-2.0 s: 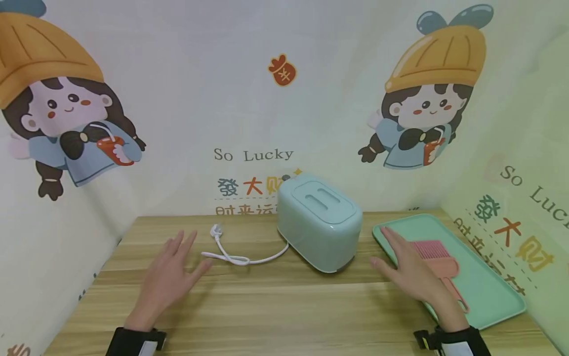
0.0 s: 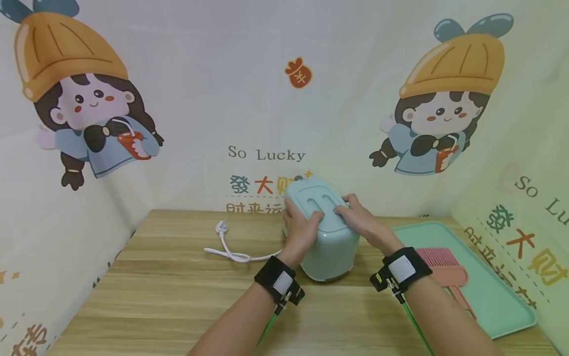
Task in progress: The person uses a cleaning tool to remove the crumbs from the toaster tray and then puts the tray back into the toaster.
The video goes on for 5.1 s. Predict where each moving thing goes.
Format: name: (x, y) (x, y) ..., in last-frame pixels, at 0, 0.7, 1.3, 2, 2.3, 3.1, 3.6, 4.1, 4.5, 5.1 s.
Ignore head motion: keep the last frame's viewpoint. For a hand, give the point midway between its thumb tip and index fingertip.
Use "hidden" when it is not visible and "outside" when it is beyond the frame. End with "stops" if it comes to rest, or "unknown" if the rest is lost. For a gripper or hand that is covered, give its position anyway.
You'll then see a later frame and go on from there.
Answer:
mint green toaster: (323, 229) (314, 232) (305, 235) (298, 234) stops
left hand: (294, 201) (289, 200) (283, 200) (278, 199) (277, 199) (284, 206) (294, 223) stops
right hand: (328, 202) (321, 203) (312, 207) (305, 207) (305, 206) (324, 229) (312, 268) (298, 270) stops

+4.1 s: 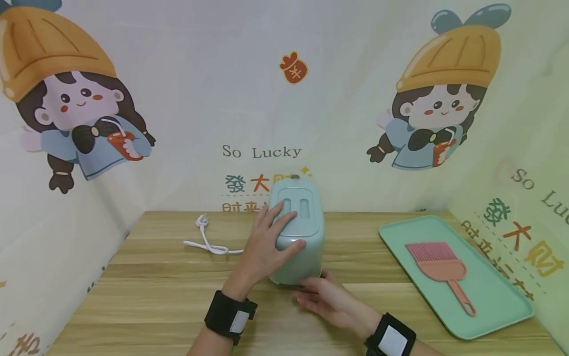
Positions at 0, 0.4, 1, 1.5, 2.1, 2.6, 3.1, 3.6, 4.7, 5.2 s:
metal crumb tray: hidden hidden hidden hidden (286, 288) (291, 289) (293, 297) (293, 298) (295, 306) (295, 310)
right hand: (297, 269) (297, 268) (296, 268) (296, 268) (295, 270) (298, 277) (294, 288) (294, 288) (295, 304) (296, 311)

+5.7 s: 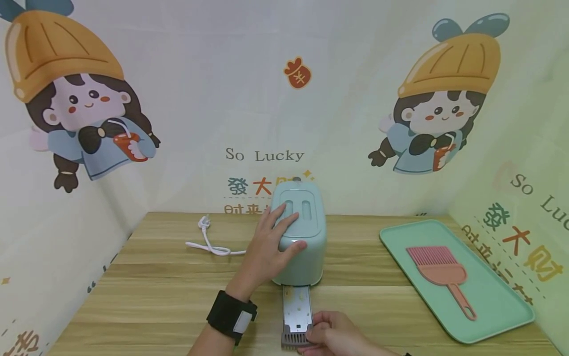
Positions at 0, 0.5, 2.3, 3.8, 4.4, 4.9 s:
metal crumb tray: (296, 313) (298, 315) (333, 318) (342, 265) stops
right hand: (298, 318) (299, 322) (334, 337) (330, 279) (396, 278) (407, 289)

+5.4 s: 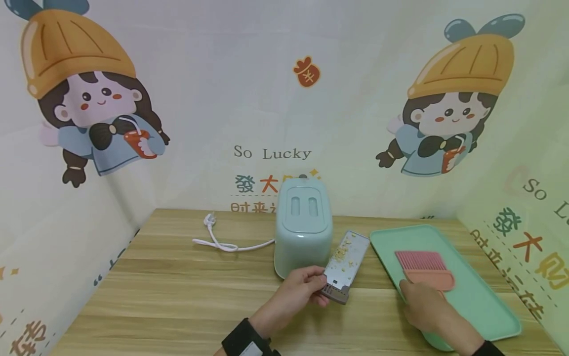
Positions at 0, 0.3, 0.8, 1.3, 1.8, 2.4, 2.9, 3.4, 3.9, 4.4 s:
metal crumb tray: (345, 266) (346, 266) (346, 267) (346, 265) (345, 264) (345, 266) (346, 265) (348, 269) (349, 283) (351, 303)
green plastic tray: (443, 283) (428, 283) (408, 285) (399, 286) (393, 285) stops
pink cleaning brush: (429, 277) (429, 277) (429, 277) (429, 277) (429, 277) (385, 282) (395, 266) (410, 274) (414, 262) (383, 263)
left hand: (320, 269) (320, 268) (319, 268) (320, 267) (318, 266) (319, 266) (320, 265) (320, 266) (321, 274) (325, 282)
right hand: (391, 292) (378, 294) (351, 293) (335, 290) (353, 293) (373, 300) (396, 266) (399, 241) (409, 233) (383, 232)

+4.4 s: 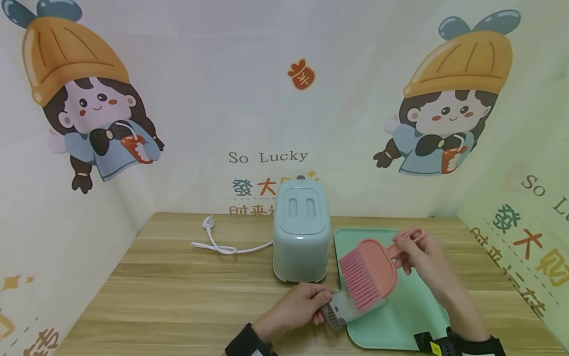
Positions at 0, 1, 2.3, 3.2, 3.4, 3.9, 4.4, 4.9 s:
metal crumb tray: (350, 307) (343, 308) (361, 300) (361, 305) (358, 304) (361, 306) (359, 307) (352, 302)
pink cleaning brush: (379, 266) (368, 272) (365, 258) (369, 269) (382, 265) (368, 268) (378, 265) (386, 276)
right hand: (382, 233) (370, 240) (372, 233) (371, 240) (380, 237) (371, 240) (382, 235) (384, 243)

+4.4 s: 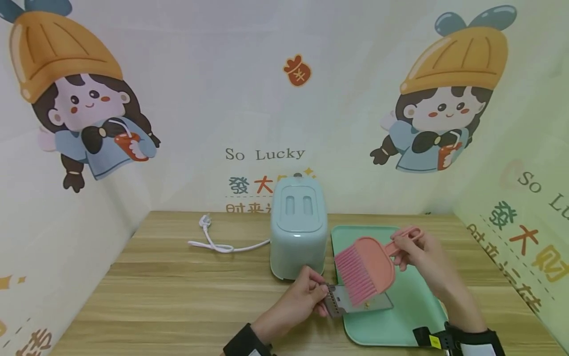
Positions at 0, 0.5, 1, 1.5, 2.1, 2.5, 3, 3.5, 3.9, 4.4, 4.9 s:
metal crumb tray: (356, 305) (349, 300) (368, 307) (358, 298) (355, 297) (355, 293) (352, 294) (354, 294) (353, 293) stops
pink cleaning brush: (375, 263) (384, 274) (367, 269) (395, 265) (385, 265) (394, 256) (390, 266) (393, 247) (399, 253) (396, 245) (397, 237)
right hand: (379, 233) (381, 241) (372, 236) (394, 236) (385, 236) (396, 230) (390, 239) (398, 227) (401, 230) (398, 227) (401, 224)

